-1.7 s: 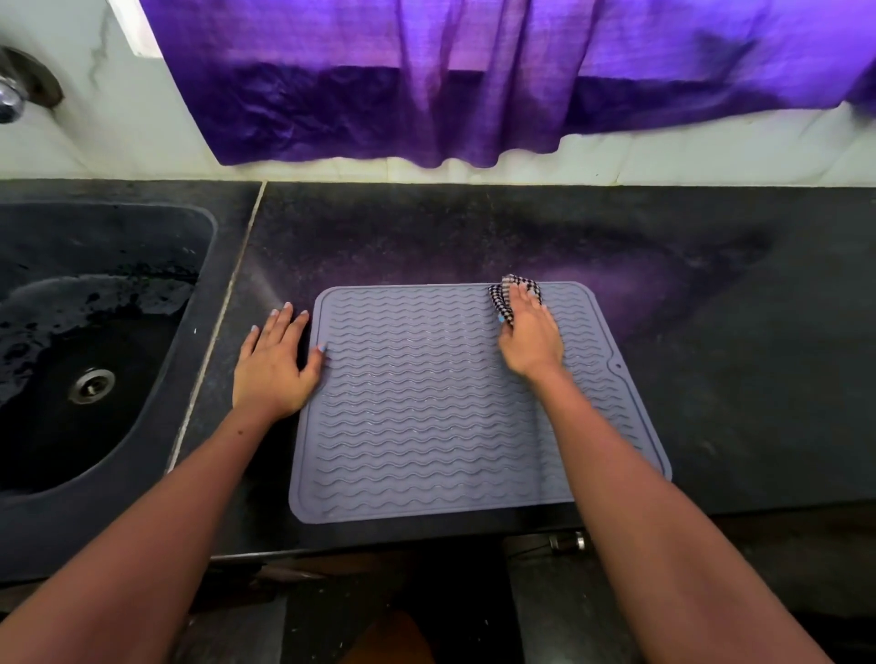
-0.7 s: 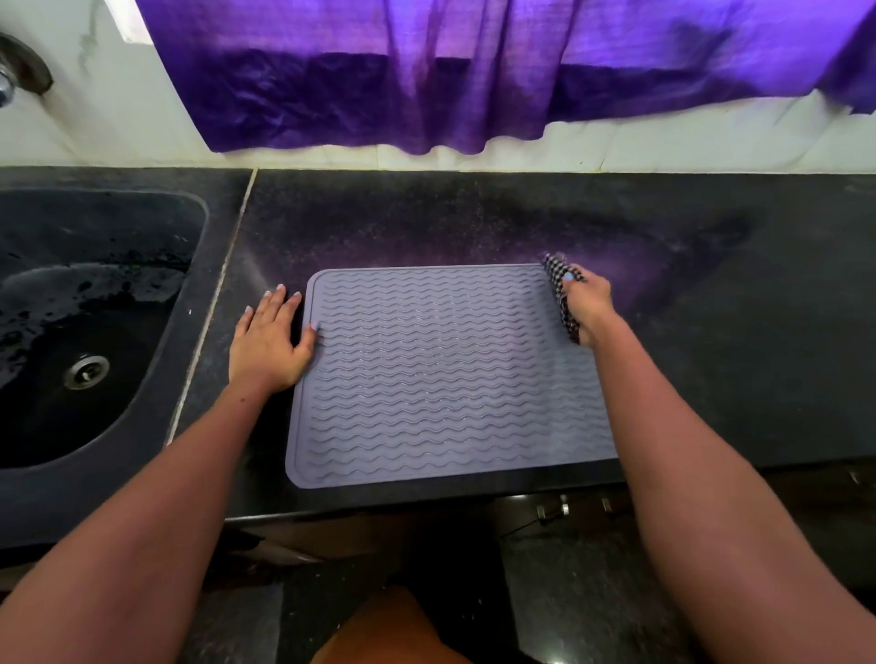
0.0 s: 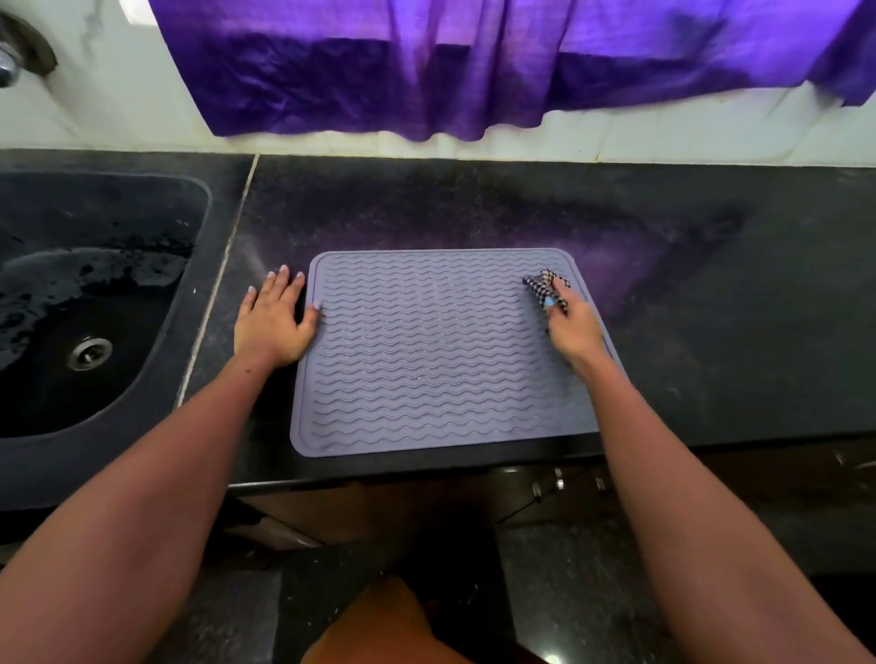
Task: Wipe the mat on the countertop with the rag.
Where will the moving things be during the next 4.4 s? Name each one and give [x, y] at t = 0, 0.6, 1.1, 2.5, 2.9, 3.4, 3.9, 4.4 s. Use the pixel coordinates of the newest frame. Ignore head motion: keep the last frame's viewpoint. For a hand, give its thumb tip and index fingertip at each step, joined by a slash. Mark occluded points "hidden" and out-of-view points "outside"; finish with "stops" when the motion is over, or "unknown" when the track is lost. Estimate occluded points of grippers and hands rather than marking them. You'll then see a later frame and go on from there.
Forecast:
black-and-white checkered rag: [546, 289] [560, 313] [581, 343] [435, 299] [417, 307] [369, 327] [368, 283] [320, 322]
left hand: [317, 300]/[297, 273] [313, 323]/[297, 294] [311, 342]/[295, 308] [311, 342]/[296, 307] [311, 342]/[296, 308] [303, 341]/[296, 308] [305, 346]/[297, 309] [299, 347]/[293, 309]
right hand: [548, 300]/[553, 276] [557, 337]/[567, 301] [575, 368]/[595, 336] [427, 326]/[448, 284] [419, 332]/[424, 298] [371, 363]/[380, 307] [368, 302]/[378, 270] [322, 353]/[331, 302]

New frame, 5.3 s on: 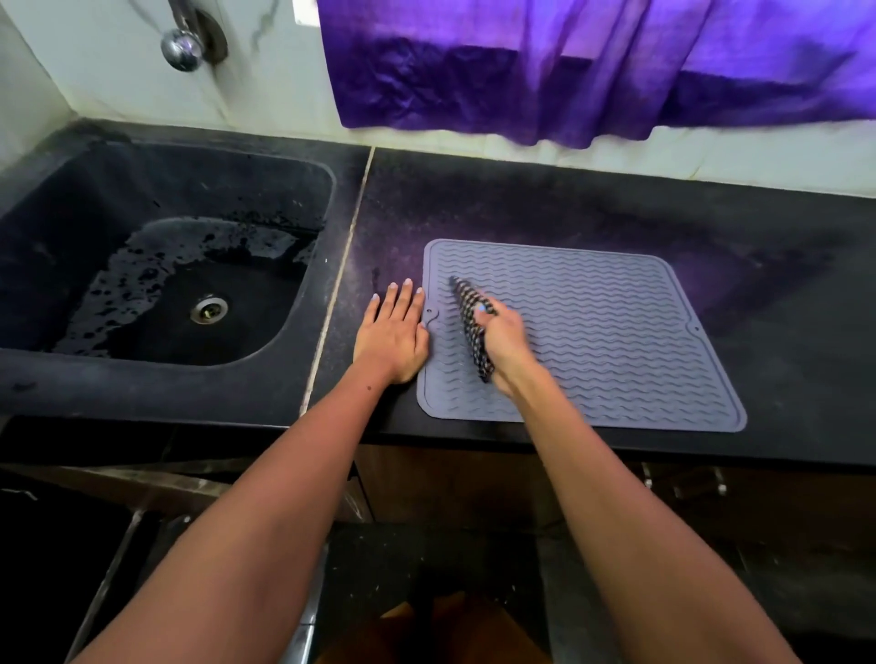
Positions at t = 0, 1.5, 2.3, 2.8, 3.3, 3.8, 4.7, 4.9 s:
black-and-white checkered rag: [472, 318] [537, 318] [596, 320] [579, 324] [613, 313] [679, 292] [661, 292] [658, 290]
left hand: [421, 320]/[416, 285] [431, 321]/[416, 288] [429, 320]/[416, 287] [431, 323]/[416, 289] [434, 320]/[415, 288] [432, 311]/[416, 289] [438, 289]/[411, 262] [437, 290]/[410, 262]
right hand: [476, 310]/[472, 289] [542, 315]/[542, 294] [603, 314]/[598, 299] [570, 353]/[591, 310] [598, 335]/[625, 302] [687, 290]/[694, 280] [654, 316]/[669, 282] [655, 314]/[669, 280]

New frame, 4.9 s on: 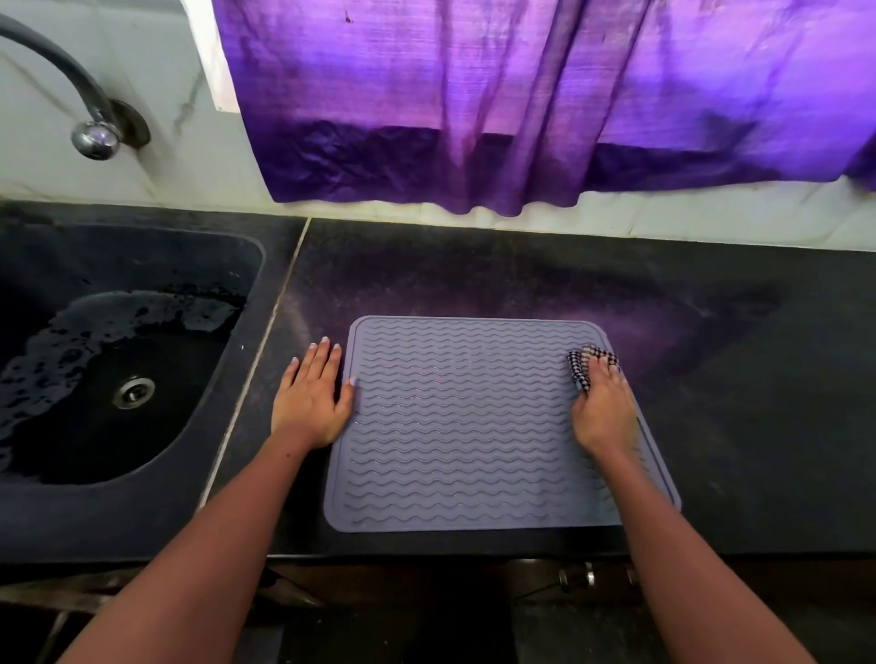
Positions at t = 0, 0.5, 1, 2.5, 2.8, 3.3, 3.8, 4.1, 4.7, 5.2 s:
black-and-white checkered rag: [587, 363] [570, 334] [577, 296] [460, 287] [410, 331] [419, 289] [371, 329] [378, 352] [424, 338] [429, 384]
right hand: [585, 389]/[598, 352] [559, 355]/[584, 322] [573, 319]/[590, 291] [462, 309]/[477, 281] [417, 363]/[424, 316] [421, 307]/[432, 281] [376, 341]/[378, 318] [391, 377]/[391, 328] [426, 344]/[429, 327] [433, 417]/[440, 365]

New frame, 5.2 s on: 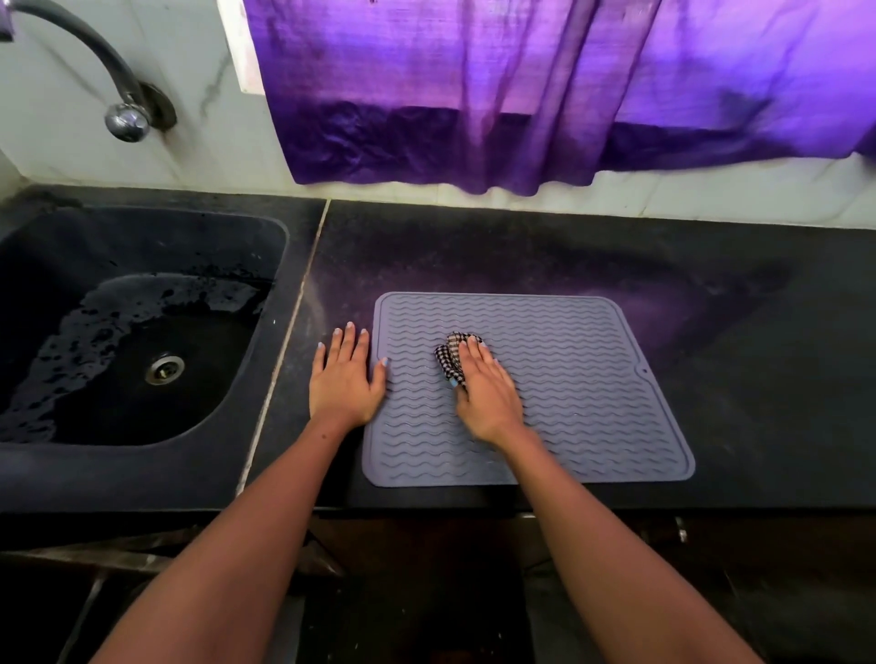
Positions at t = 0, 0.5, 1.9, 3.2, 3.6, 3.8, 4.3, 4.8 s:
black-and-white checkered rag: [454, 355] [520, 339] [610, 346] [655, 382] [543, 390] [542, 386] [474, 394] [500, 375]
right hand: [459, 385]/[465, 337] [528, 359]/[531, 320] [614, 367]/[626, 329] [657, 389]/[665, 372] [544, 417]/[557, 369] [546, 419]/[554, 370] [471, 422]/[487, 374] [501, 365]/[501, 351]

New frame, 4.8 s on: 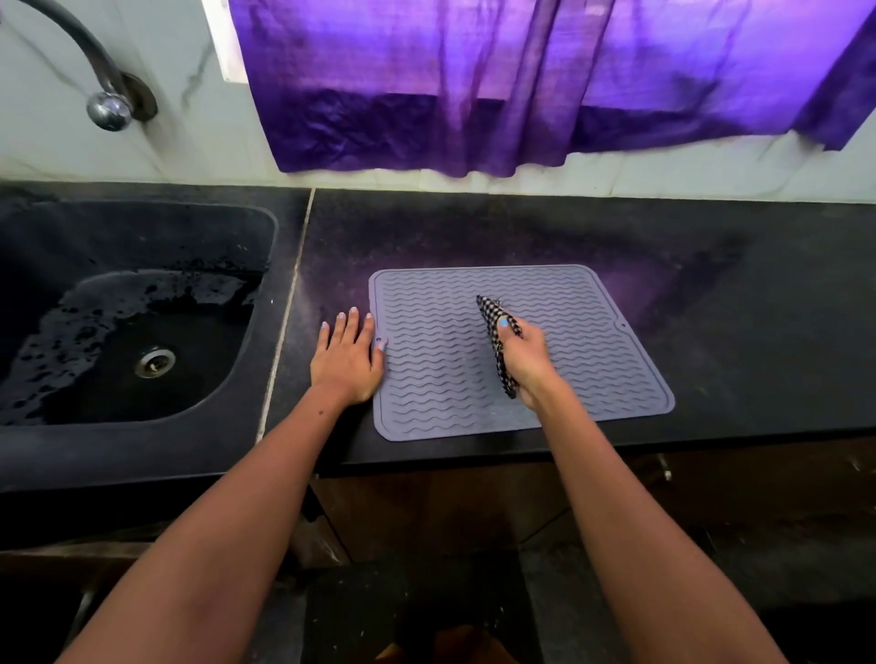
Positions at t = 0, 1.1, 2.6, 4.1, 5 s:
black-and-white checkered rag: [495, 333] [399, 361] [423, 342] [518, 326] [541, 314]
left hand: [379, 341]/[366, 312] [370, 343]/[369, 312] [384, 350]/[377, 315] [381, 348]/[380, 322] [381, 320]/[361, 298]
right hand: [497, 322]/[495, 312] [401, 387]/[416, 336] [421, 368]/[433, 324] [519, 342]/[527, 307] [531, 337]/[550, 296]

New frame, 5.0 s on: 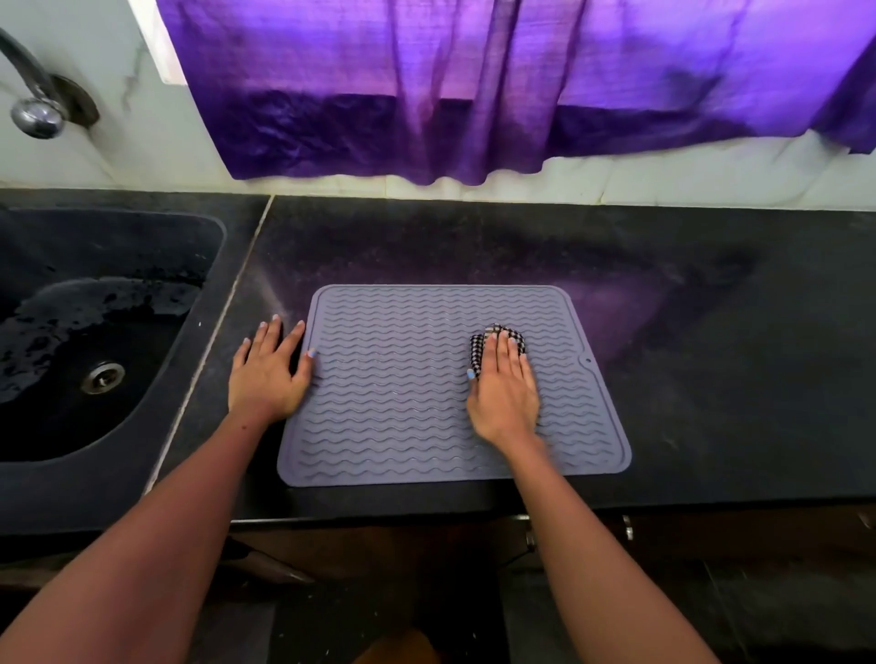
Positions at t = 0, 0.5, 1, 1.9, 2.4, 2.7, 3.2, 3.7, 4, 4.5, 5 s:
black-and-white checkered rag: [490, 348] [551, 311] [532, 333] [557, 349] [568, 378] [586, 359] [459, 376] [396, 381] [398, 371] [356, 367] [358, 306]
left hand: [309, 351]/[297, 323] [310, 351]/[296, 323] [312, 352]/[297, 324] [304, 349]/[303, 320] [304, 342]/[299, 316] [306, 367]/[301, 334] stops
right hand: [477, 373]/[501, 327] [561, 320]/[565, 299] [524, 349]/[532, 318] [567, 367]/[574, 335] [559, 409]/[579, 361] [589, 367]/[596, 343] [461, 407]/[467, 357] [398, 409]/[407, 351] [402, 393]/[405, 352] [356, 399]/[365, 347] [364, 326]/[371, 289]

